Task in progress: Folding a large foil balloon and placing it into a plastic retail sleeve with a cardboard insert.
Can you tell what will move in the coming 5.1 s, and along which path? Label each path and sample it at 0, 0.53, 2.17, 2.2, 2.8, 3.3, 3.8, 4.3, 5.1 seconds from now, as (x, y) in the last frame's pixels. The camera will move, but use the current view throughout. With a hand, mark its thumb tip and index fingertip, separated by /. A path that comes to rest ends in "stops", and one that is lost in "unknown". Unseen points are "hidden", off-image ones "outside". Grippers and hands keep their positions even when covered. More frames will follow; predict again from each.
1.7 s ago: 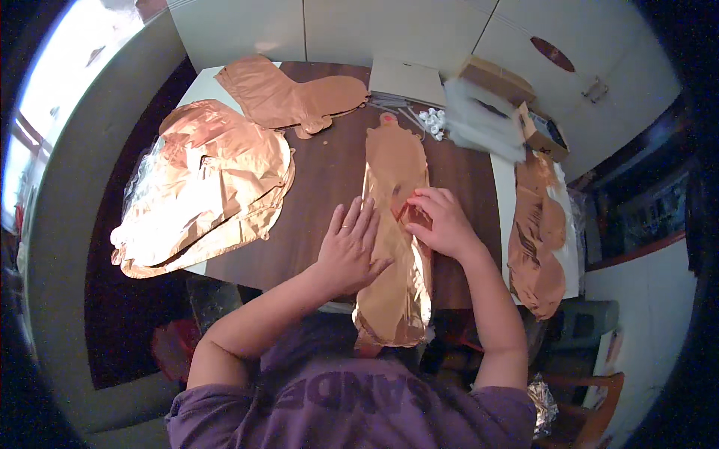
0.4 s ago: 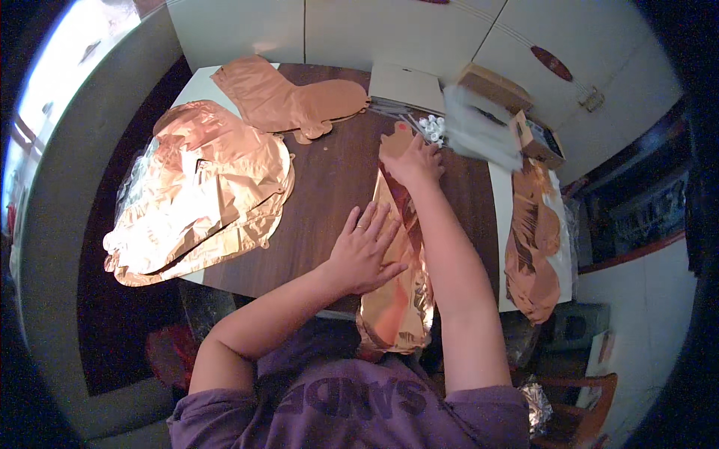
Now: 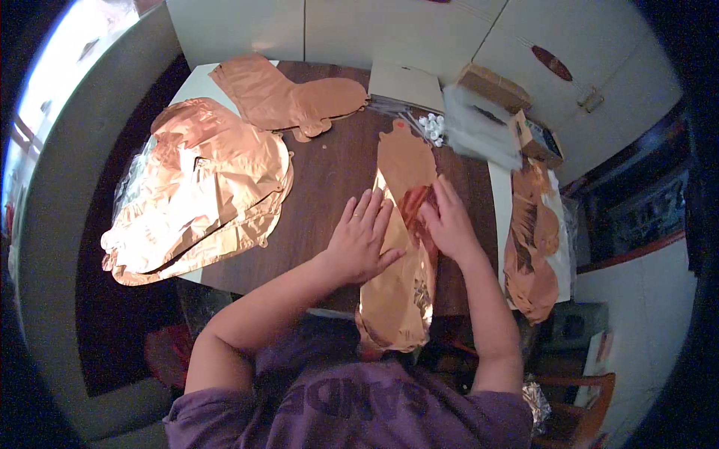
left hand: (400, 251)/(388, 202) (404, 256)/(396, 206) (403, 247)/(395, 196) (403, 254)/(394, 203) (401, 262)/(389, 208) (425, 273)/(432, 245) (434, 207)/(433, 178) (399, 232)/(394, 186) (411, 268)/(398, 209)
right hand: (425, 200)/(441, 175) (419, 228)/(431, 196) (415, 267)/(425, 232) (415, 265)/(425, 230) (410, 311)/(425, 263) (408, 320)/(420, 274) unknown

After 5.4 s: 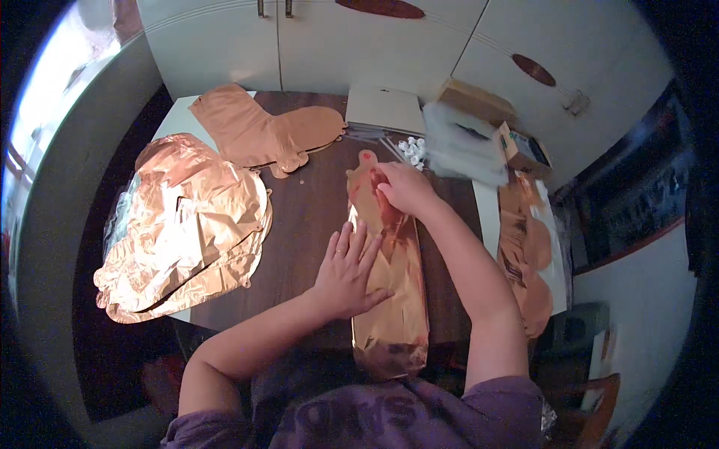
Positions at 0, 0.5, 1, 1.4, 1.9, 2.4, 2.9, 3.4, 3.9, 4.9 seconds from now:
rose-gold foil balloon: (388, 264) (384, 262) (382, 249) (382, 239) (384, 252) (383, 289) (382, 305) (377, 333) (379, 290) (391, 282)
FALL printed cardboard insert: (385, 109) (385, 109) (385, 110) (384, 104) (399, 64) (391, 240) (381, 253) (382, 283) (374, 281) (383, 290)
left hand: (390, 290)/(375, 235) (383, 280)/(373, 227) (384, 287)/(376, 235) (385, 288)/(376, 236) (385, 287)/(377, 232) (354, 279)/(352, 245) (339, 286)/(351, 258) (326, 312)/(355, 294) (344, 326)/(355, 295) (362, 360)/(390, 317)
right hand: (382, 186)/(380, 169) (383, 185)/(383, 171) (402, 133)/(404, 124) (410, 124)/(408, 124) (436, 88)/(436, 89) (418, 273)/(409, 274) (414, 333)/(406, 308) (409, 348)/(405, 336) (409, 316)/(417, 301) (429, 259)/(433, 261)

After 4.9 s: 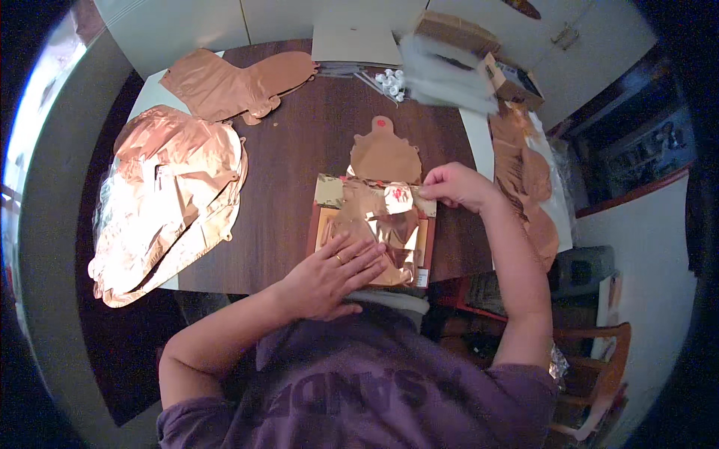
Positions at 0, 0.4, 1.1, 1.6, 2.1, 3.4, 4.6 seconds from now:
rose-gold foil balloon: (381, 219) (386, 215) (389, 175) (381, 235) (383, 249) (382, 229) (380, 226)
FALL printed cardboard insert: (373, 229) (450, 119) (381, 252) (378, 249) (378, 262) (389, 245) (376, 251)
left hand: (359, 308)/(384, 257) (356, 319)/(380, 279) (356, 278)/(371, 240) (351, 276)/(355, 247) (355, 285)/(364, 223) (373, 269)/(368, 217) (374, 250)/(371, 197)
right hand: (420, 191)/(425, 194) (532, 131)/(526, 128) (408, 176)/(416, 176) (407, 253)/(397, 236) (391, 332)/(403, 266) (416, 282)/(422, 270) (429, 248)/(431, 235)

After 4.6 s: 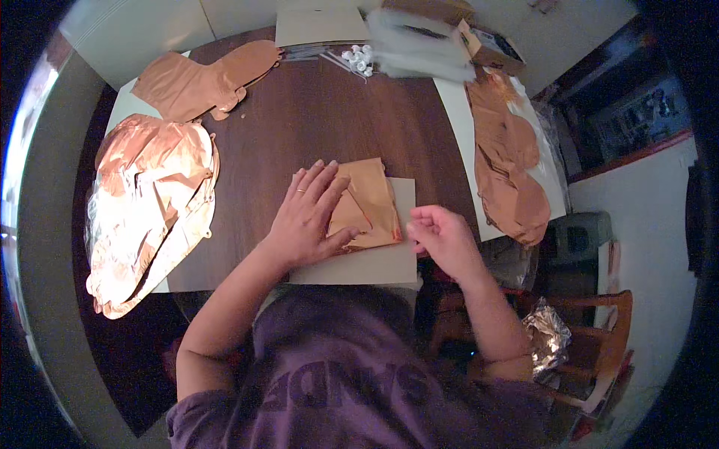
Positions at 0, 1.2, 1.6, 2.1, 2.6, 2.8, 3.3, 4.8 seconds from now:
rose-gold foil balloon: (357, 207) (349, 201) (350, 201) (344, 197) (340, 199) (339, 198) (338, 195) (333, 191)
FALL printed cardboard insert: (353, 232) (334, 218) (324, 216) stops
left hand: (353, 231)/(344, 178) (343, 228)/(332, 168) (344, 223)/(331, 162) (297, 194)/(290, 161) (303, 201)/(288, 173) (302, 202)/(286, 171) (297, 198)/(278, 163) (321, 215)/(324, 186)
right hand: (410, 225)/(412, 211) (400, 237)/(410, 220) (386, 220)/(389, 221) (386, 205)/(383, 200) (383, 210)/(378, 210) (381, 187)/(381, 198) (370, 182)/(379, 192) (370, 188)/(374, 177)

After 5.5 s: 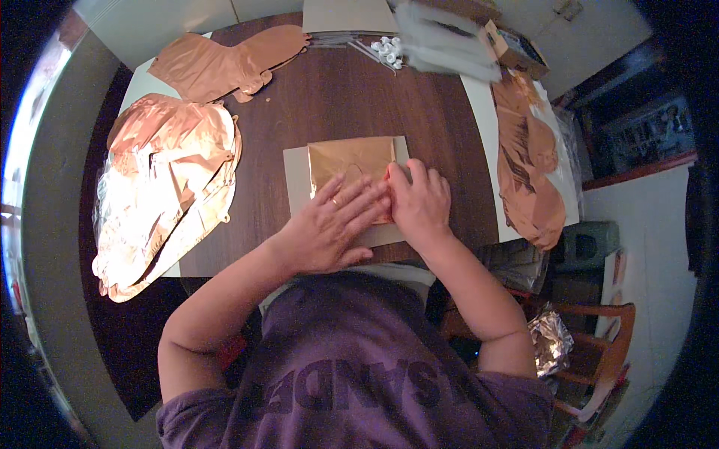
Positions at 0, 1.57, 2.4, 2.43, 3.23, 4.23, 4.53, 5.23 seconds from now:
rose-gold foil balloon: (352, 180) (357, 182) (356, 183) (357, 183) (370, 242) (367, 236) (365, 234) (369, 219)
FALL printed cardboard insert: (348, 194) (348, 194) (348, 194) (348, 194) (367, 248) (371, 241) (372, 240) (367, 230)
left hand: (369, 249)/(381, 196) (306, 240)/(323, 220) (310, 227)/(320, 214) (313, 228)/(323, 214) (368, 227)/(373, 185) (365, 187)/(362, 172) (367, 187)/(359, 167) (377, 246)/(364, 186)
right hand: (395, 186)/(395, 167) (348, 254)/(346, 207) (351, 259)/(356, 209) (350, 260)/(354, 210) (412, 283)/(411, 288) (414, 264)/(414, 261) (414, 262)/(416, 259) (414, 261)/(428, 250)

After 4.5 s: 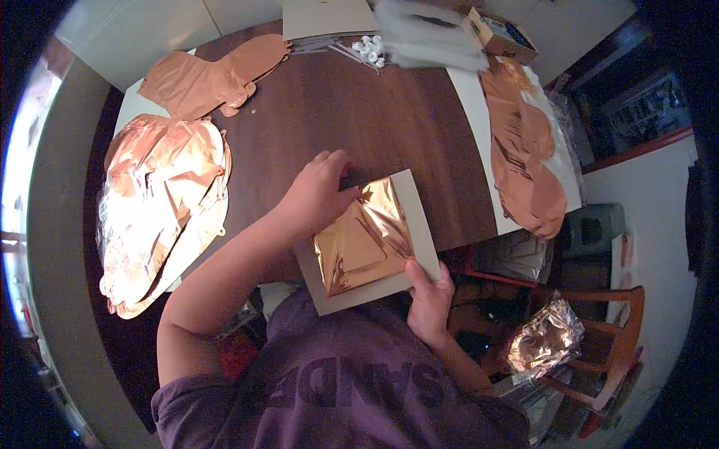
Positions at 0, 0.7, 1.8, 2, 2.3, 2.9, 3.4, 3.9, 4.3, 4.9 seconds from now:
rose-gold foil balloon: (359, 237) (362, 223) (351, 229) (353, 225) (352, 226) (356, 226) (351, 213) stops
FALL printed cardboard insert: (365, 244) (361, 234) (356, 236) (353, 237) (355, 237) (517, 158) (351, 219) stops
small white ribbon roll: hidden hidden hidden hidden hidden hidden hidden (385, 68) (380, 69) (419, 263)
left hand: (358, 190)/(349, 170) (372, 248)/(354, 190) (324, 260)/(317, 202) (339, 282)/(342, 231) (330, 276)/(338, 231) (318, 259)/(336, 226) (317, 249)/(331, 214) (316, 240)/(331, 210) (319, 251)/(333, 212) (308, 236)/(325, 200)
right hand: (411, 262)/(413, 259) (411, 261)/(426, 248) (360, 229)/(371, 175) (381, 212)/(391, 169) (428, 258)/(435, 258) (545, 211)/(541, 201) (412, 221)/(428, 225) (395, 72)/(394, 70) (390, 75)/(388, 70) (427, 254)/(426, 247)

